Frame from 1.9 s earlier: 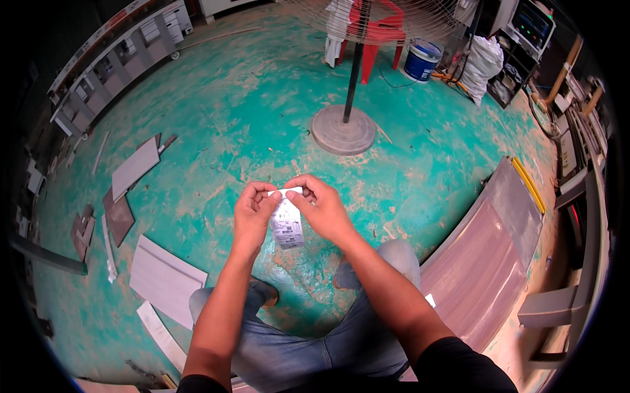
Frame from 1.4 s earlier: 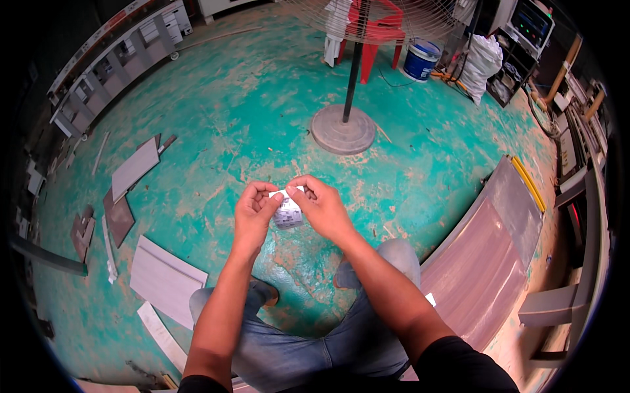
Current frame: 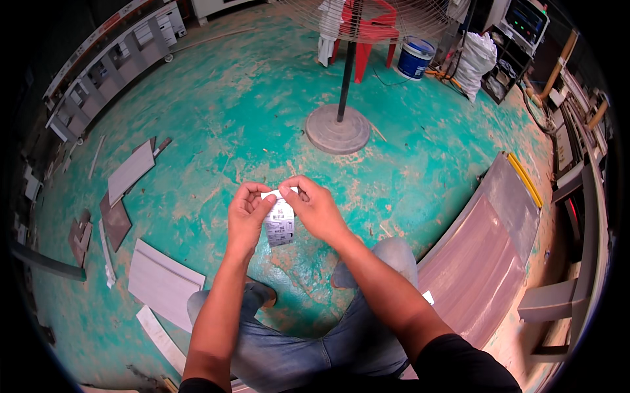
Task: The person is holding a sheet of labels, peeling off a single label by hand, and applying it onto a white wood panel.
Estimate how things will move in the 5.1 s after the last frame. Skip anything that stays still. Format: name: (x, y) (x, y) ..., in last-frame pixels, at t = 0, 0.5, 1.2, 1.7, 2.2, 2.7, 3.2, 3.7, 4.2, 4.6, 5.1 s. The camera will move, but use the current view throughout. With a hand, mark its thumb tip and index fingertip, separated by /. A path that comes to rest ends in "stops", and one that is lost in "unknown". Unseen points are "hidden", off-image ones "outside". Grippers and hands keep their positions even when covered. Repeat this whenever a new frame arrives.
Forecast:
white printed label strip: (280, 217) (280, 212) (281, 213) (280, 219) (282, 212) (282, 206) (279, 197) (282, 192) (276, 200) stops
right hand: (284, 196)/(285, 191) (284, 195)/(285, 190) (282, 194)/(284, 188) (284, 195)/(285, 190) (282, 192)/(283, 188) (283, 195)/(284, 191) (281, 194)/(284, 186) (281, 197)/(284, 189) (284, 209)/(281, 196) stops

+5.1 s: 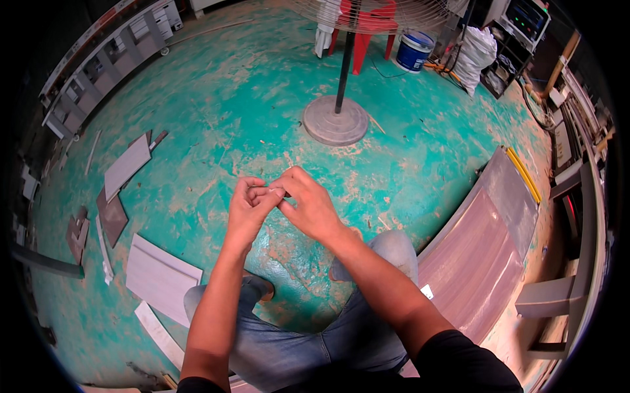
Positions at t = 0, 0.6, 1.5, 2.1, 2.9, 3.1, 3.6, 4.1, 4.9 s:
left hand: (277, 191)/(266, 182) (278, 190)/(263, 178) (272, 193)/(263, 183) (275, 193)/(266, 182) (262, 185)/(268, 183) stops
right hand: (280, 200)/(278, 188) (281, 196)/(278, 186) (284, 193)/(278, 188) (290, 183)/(286, 176) (282, 197)/(278, 180) (280, 197)/(277, 178) (276, 196)/(273, 183) stops

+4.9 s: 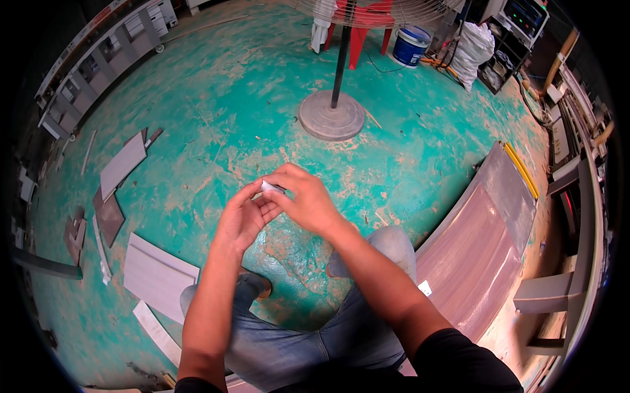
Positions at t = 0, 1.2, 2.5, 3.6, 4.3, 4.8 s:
right hand: (270, 193)/(265, 180) (270, 192)/(266, 178) (273, 192)/(266, 180) (270, 197)/(268, 180) (284, 194)/(271, 179) (279, 186)/(272, 179)

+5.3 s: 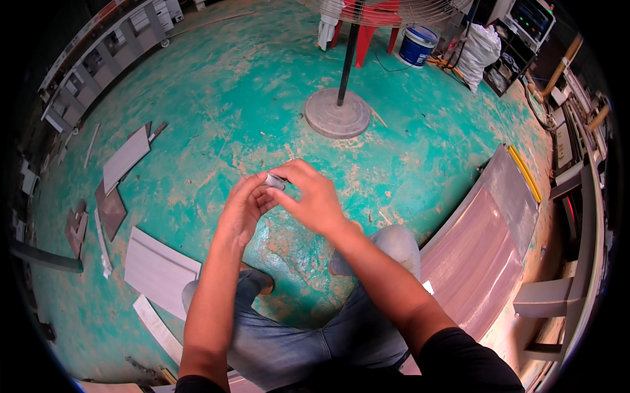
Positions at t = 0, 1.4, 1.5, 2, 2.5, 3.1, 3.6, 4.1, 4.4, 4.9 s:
white printed label strip: (275, 182) (278, 181) (275, 179) (275, 165) (273, 170) (272, 176) (276, 169) (277, 177) (277, 185) (282, 201)
left hand: (260, 173)/(270, 176) (265, 175)/(273, 177) (267, 175)/(268, 175) (278, 177)/(257, 159) (266, 174)/(265, 170) (263, 174)/(263, 169) (269, 178)/(268, 169) (268, 176)/(267, 177) (266, 174)/(266, 174) (263, 174)/(268, 168)
right hand: (277, 191)/(276, 173) (278, 190)/(276, 157) (278, 187)/(277, 156) (284, 176)/(288, 164) (281, 178)/(284, 169) (282, 179)/(278, 166) (287, 171)/(283, 165) stops

